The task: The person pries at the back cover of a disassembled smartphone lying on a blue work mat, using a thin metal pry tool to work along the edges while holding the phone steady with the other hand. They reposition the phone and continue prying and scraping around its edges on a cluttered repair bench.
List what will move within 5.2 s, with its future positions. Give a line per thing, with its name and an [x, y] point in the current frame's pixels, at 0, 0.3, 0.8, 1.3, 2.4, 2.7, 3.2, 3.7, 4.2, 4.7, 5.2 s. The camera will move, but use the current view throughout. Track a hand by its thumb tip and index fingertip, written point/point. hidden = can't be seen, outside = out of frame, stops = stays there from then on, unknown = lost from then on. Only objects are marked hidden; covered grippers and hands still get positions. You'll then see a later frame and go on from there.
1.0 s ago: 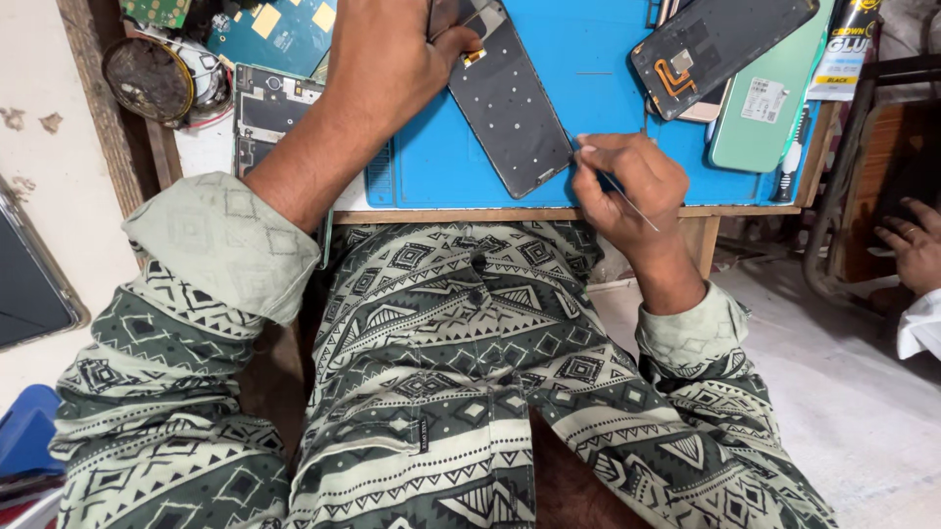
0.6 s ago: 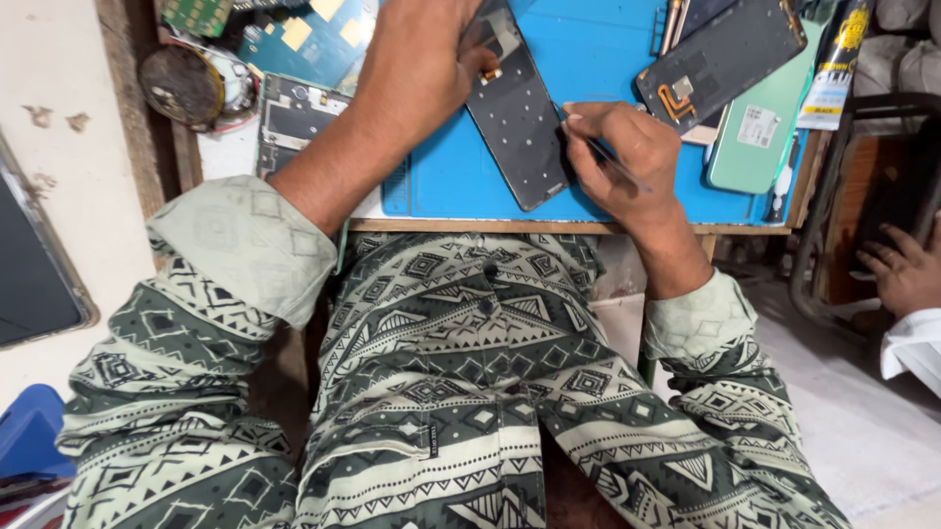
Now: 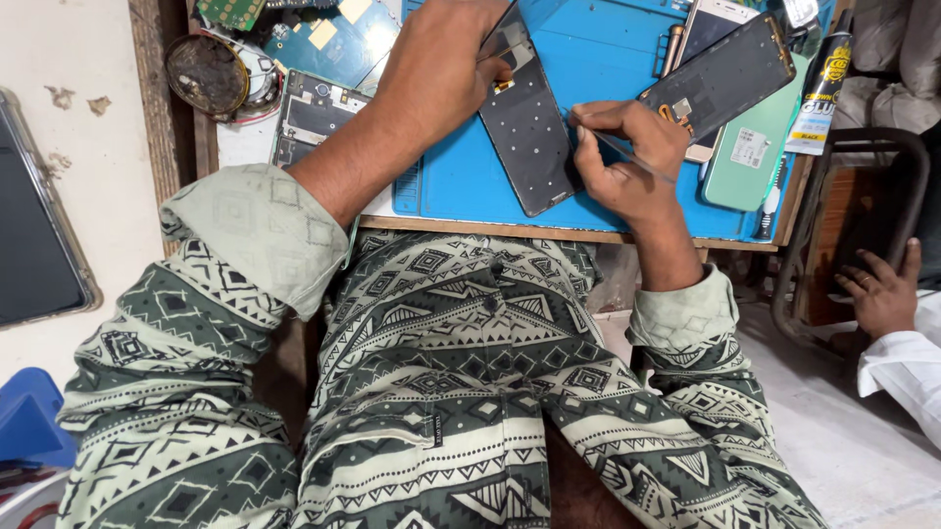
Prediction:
thin metal pry tool: [620, 151] [620, 157] [617, 158] [588, 120] [591, 93] [611, 133] [675, 165] [619, 139] [608, 126] [626, 114] [644, 123]
left hand: [506, 69]/[508, 10] [506, 69]/[512, 2] [508, 65]/[499, 36] [505, 67]/[500, 40] [505, 67]/[500, 42] [505, 66]/[499, 36] [503, 71]/[478, 43] [500, 68]/[469, 44] [500, 66]/[472, 42] [503, 67]/[483, 45] [501, 72]/[473, 53]
right hand: [583, 124]/[591, 120] [580, 132]/[592, 128] [581, 129]/[594, 127] [564, 99]/[576, 95] [557, 73]/[568, 70] [577, 103]/[587, 101] [666, 113]/[661, 101] [620, 124]/[618, 123] [611, 114]/[612, 111] [619, 112]/[623, 102] [635, 99]/[640, 94]

